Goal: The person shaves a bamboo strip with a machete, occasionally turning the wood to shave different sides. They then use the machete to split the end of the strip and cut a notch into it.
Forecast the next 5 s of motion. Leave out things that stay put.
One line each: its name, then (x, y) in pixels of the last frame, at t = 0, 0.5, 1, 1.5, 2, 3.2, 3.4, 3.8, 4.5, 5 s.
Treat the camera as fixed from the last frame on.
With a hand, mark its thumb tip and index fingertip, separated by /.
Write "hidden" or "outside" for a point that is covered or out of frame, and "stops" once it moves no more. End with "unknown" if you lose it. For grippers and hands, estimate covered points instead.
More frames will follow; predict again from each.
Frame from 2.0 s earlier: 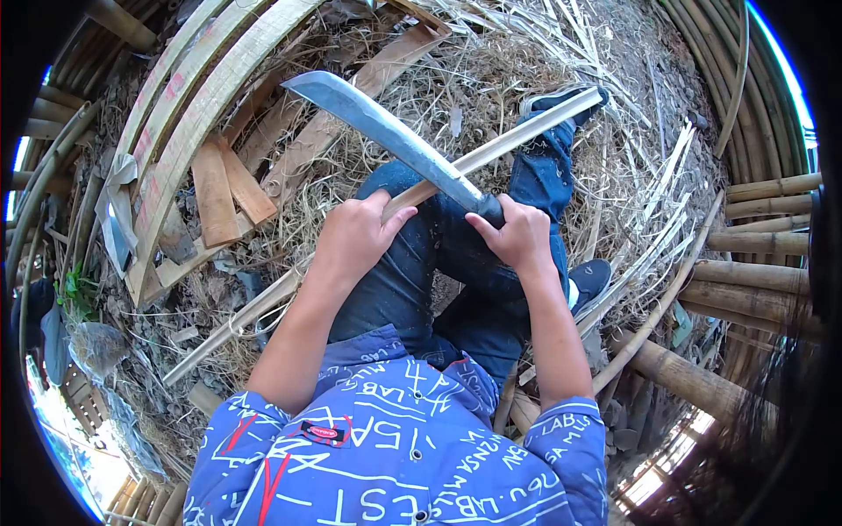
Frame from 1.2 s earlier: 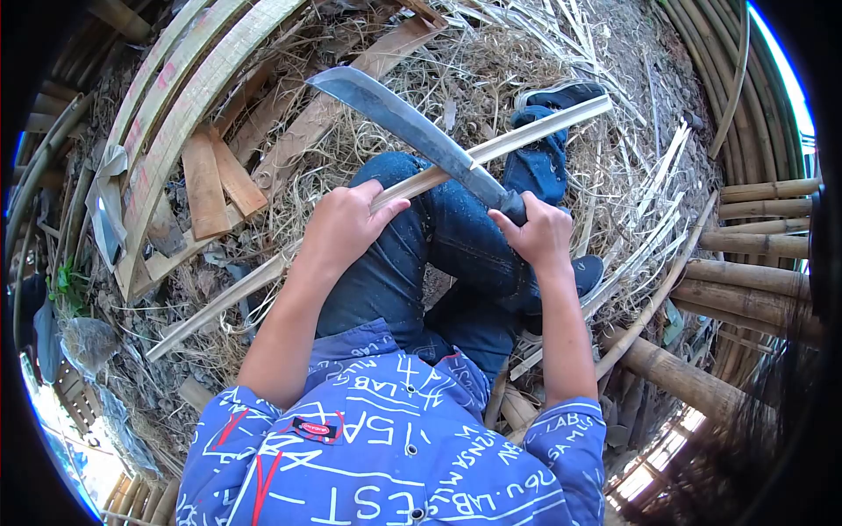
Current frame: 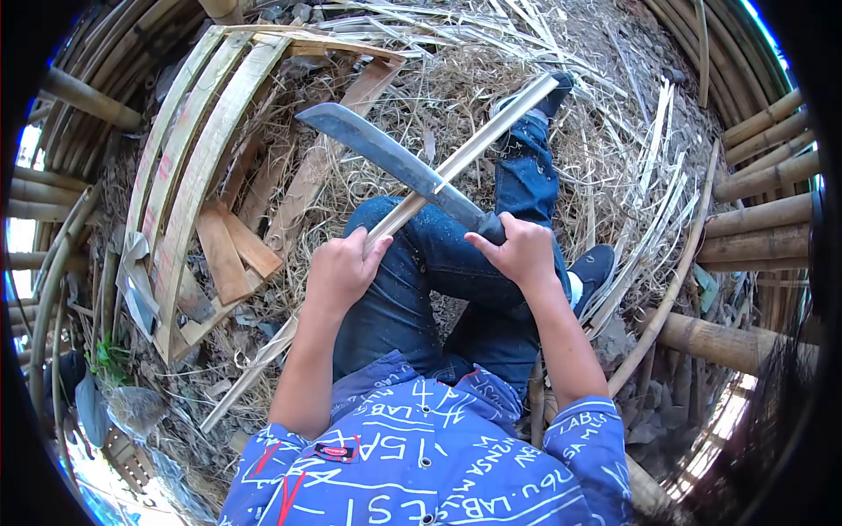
machete: (405, 166) (417, 174) (388, 185) (398, 177) (427, 189) (502, 204) (459, 240) (439, 161) (462, 172) (516, 191)
long bamboo strip: (374, 239) (372, 241) (380, 235) (381, 238) (382, 239) (385, 239) (385, 234) (389, 236) (397, 233) (403, 235)
right hand: (466, 233)/(508, 234) (470, 240)/(498, 247) (434, 232)/(473, 235) (450, 220)/(493, 217) (478, 229)/(520, 224) (556, 256)/(591, 252) (515, 275)/(555, 271) (481, 211)/(522, 216) (507, 218)/(547, 221) (556, 233)/(590, 236)

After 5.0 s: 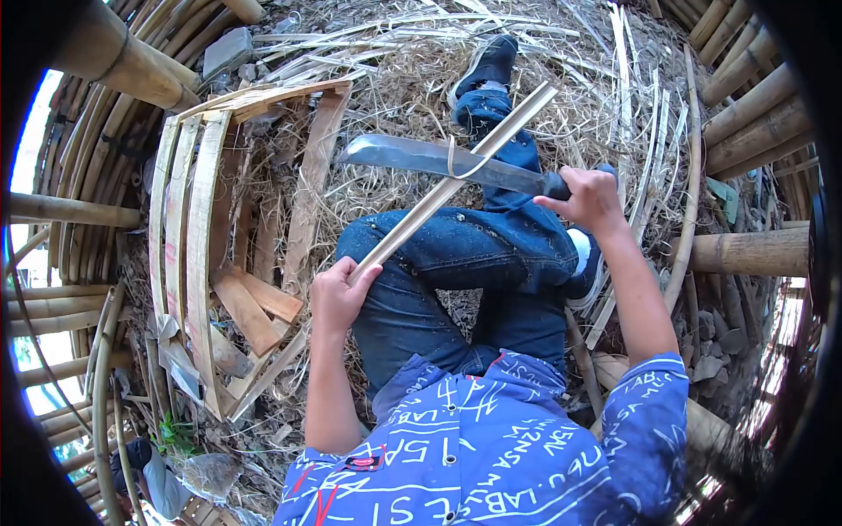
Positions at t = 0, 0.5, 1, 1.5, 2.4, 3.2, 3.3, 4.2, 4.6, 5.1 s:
machete: (480, 170) (533, 173) (458, 178) (427, 135) (534, 141) (492, 173) (466, 173) (486, 111) (591, 65) (696, 94)
long bamboo strip: (387, 247) (388, 249) (387, 242) (391, 233) (401, 239) (385, 241) (382, 243) (397, 242) (342, 250) (362, 251)
left hand: (378, 263)/(356, 276) (378, 265)/(355, 276) (373, 265)/(350, 280) (372, 269)/(354, 282) (372, 277)/(353, 287) (372, 271)/(350, 283) (371, 271)/(350, 284) (369, 286)/(353, 298) (351, 285)/(342, 298) (354, 292)/(336, 304)
right hand: (533, 197)/(571, 187) (587, 203)/(616, 186) (518, 217)/(554, 208) (483, 167)/(523, 157) (591, 170)/(622, 160) (548, 203)/(581, 193) (524, 203)/(557, 189) (548, 135)/(585, 123) (642, 119)/(660, 119) (700, 183)/(691, 207)

